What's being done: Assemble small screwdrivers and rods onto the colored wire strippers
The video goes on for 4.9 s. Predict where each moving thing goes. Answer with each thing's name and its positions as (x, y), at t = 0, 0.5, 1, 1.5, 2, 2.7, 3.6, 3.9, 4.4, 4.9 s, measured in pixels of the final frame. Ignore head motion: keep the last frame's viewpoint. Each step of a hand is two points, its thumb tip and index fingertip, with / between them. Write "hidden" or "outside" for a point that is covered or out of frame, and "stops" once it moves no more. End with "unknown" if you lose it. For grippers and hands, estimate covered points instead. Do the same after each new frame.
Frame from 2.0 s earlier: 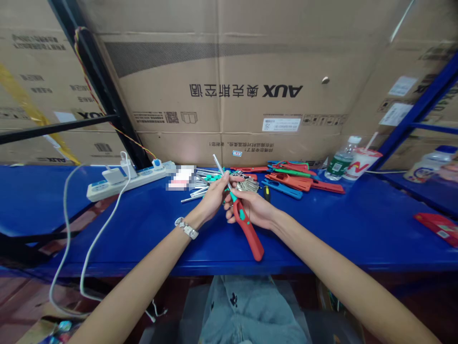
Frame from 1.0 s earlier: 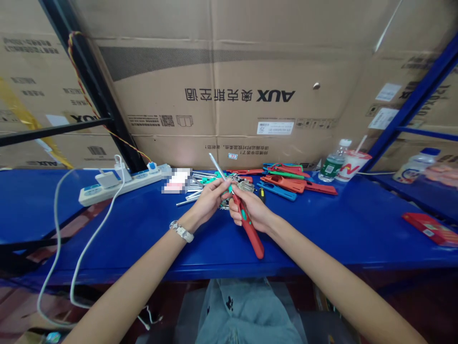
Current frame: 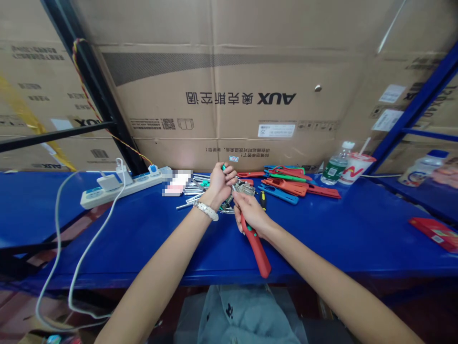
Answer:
red utility lighter body: (255, 244) (257, 244) (258, 247) (258, 228) (241, 211) (237, 204) (239, 188) (236, 187) (240, 187) (239, 181)
left hand: (227, 160)/(225, 166) (226, 163)/(219, 167) (217, 159)/(211, 165) (228, 188)/(227, 188) (243, 198)/(240, 201) (236, 190)/(236, 196) (231, 175)/(232, 180) (226, 174)/(227, 179) (231, 176)/(229, 183) (225, 175)/(225, 181)
right hand: (229, 188)/(235, 203) (230, 190)/(235, 205) (228, 196)/(235, 211) (240, 185)/(243, 193) (239, 174)/(238, 179) (235, 173)/(236, 181) (229, 181)/(224, 176) (226, 178)/(221, 177) (232, 171)/(227, 176) (229, 176)/(231, 178)

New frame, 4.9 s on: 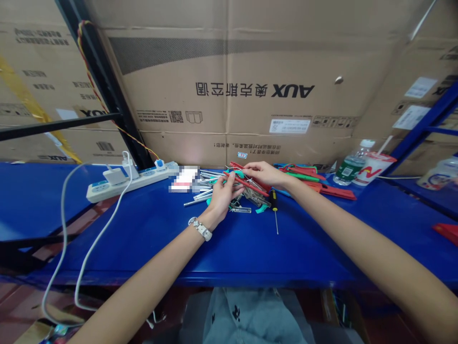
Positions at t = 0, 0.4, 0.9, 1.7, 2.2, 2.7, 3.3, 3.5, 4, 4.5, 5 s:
red utility lighter body: (250, 179) (248, 176) (248, 176) (255, 173) (261, 174) (256, 172) (249, 165) (248, 165) (240, 168) (237, 166) (249, 167)
red lighter casing half: (246, 185) (242, 184) (233, 183) (226, 172) (245, 174) (238, 174) (247, 167) (246, 166) (238, 168) hidden hidden
left hand: (235, 172)/(235, 178) (230, 169)/(228, 178) (224, 164)/(223, 173) (240, 168)/(237, 168) (247, 179)/(249, 174) (235, 150)/(240, 159) (236, 175)/(232, 172) (236, 185)/(231, 177) (243, 173)/(241, 176) (206, 164)/(207, 160) (179, 167)/(182, 163)
right hand: (240, 172)/(241, 175) (237, 174)/(241, 178) (242, 181)/(238, 176) (243, 169)/(238, 171) (249, 163)/(245, 165) (248, 172)/(250, 165) (250, 175)/(248, 163) (249, 173)/(245, 164) (247, 173)/(238, 165) (228, 167)/(225, 166) (203, 181)/(207, 181)

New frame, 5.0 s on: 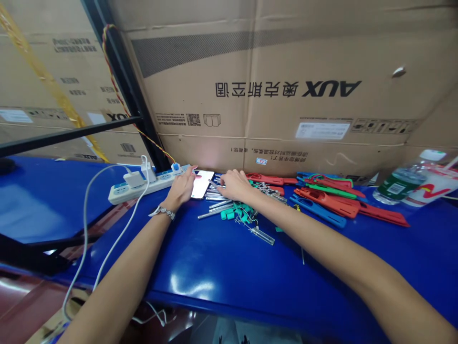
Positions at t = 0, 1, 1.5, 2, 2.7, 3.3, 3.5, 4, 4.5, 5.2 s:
red utility lighter with green collar: hidden hidden hidden hidden hidden hidden hidden (274, 172) (276, 174) (274, 183)
left hand: (194, 172)/(198, 167) (196, 175)/(201, 172) (200, 172)/(208, 174) (291, 195)/(291, 195) (250, 171)/(253, 171) (246, 178)/(251, 180) (249, 181)/(252, 183) (248, 182)/(251, 184) (252, 175)/(250, 178) (260, 186)/(257, 182)
right hand: (218, 189)/(223, 188) (229, 190)/(232, 187) (241, 190)/(242, 188) (317, 200)/(304, 194) (278, 182)/(274, 177) (274, 186)/(271, 184) (272, 189)/(270, 188) (282, 173)/(283, 173) (285, 176)/(287, 181) (281, 187)/(282, 190)

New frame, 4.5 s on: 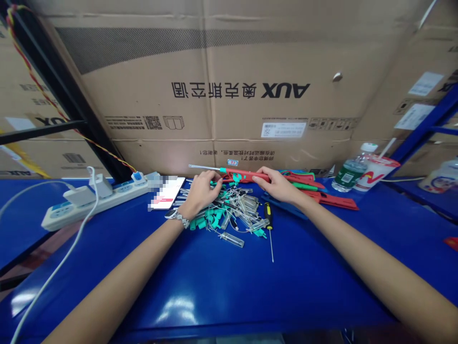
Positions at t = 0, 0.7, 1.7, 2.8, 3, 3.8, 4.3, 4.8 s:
red utility lighter with green collar: (245, 176) (242, 186) (244, 188) (225, 245) (228, 243) (228, 240) (226, 240) (224, 243)
black and yellow screwdriver: (268, 219) (268, 219) (268, 219) (268, 219) (268, 219) (265, 219) (271, 207) (247, 187)
left hand: (222, 179)/(221, 182) (229, 189)/(226, 186) (246, 228)/(250, 205) (237, 257)/(237, 240) (239, 249)/(236, 242) (252, 245)/(246, 236) (250, 244)/(245, 236) (247, 250)/(236, 240)
right hand: (253, 177)/(256, 181) (248, 189)/(250, 191) (253, 194)/(247, 191) (246, 256)/(233, 240) (249, 250)/(240, 238) (262, 213)/(271, 224) (262, 198)/(274, 201) (235, 194)/(246, 192)

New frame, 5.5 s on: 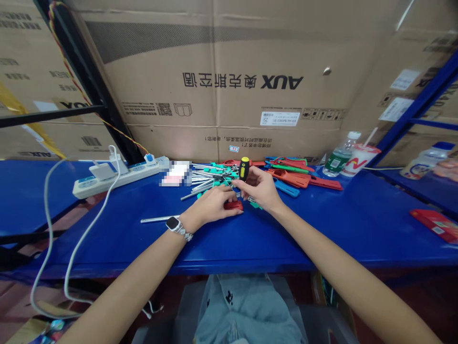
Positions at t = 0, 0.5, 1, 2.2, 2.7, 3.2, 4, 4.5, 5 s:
left hand: (241, 211)/(234, 206) (241, 211)/(236, 205) (241, 212)/(238, 206) (249, 167)/(241, 165) (251, 164)/(246, 164) (254, 169)/(239, 164) (247, 166)/(248, 161) (251, 167)/(245, 167) (250, 169)/(239, 162)

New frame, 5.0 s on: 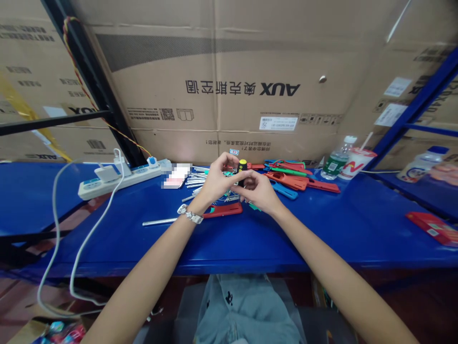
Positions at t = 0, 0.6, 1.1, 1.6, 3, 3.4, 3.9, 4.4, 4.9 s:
red utility lighter with green collar: (220, 211) (220, 211) (220, 211) (220, 211) (224, 212) (225, 211) (228, 189) (234, 202) (236, 210)
black and yellow screwdriver: (242, 173) (240, 172) (241, 172) (243, 172) (262, 191) (261, 193) hidden hidden hidden
left hand: (249, 172)/(239, 165) (247, 172)/(242, 164) (246, 172)/(246, 164) (245, 172)/(245, 168) (242, 204)/(240, 208) (242, 202)/(241, 207) (243, 174)/(241, 179) (233, 169)/(228, 179) (234, 181)/(228, 190)
right hand: (231, 186)/(237, 182) (232, 186)/(238, 186) (233, 185)/(237, 188) (234, 185)/(236, 186) (262, 195)/(269, 202) (257, 191)/(266, 195) (237, 182)/(236, 180) (235, 175)/(238, 175) (232, 181)/(236, 182)

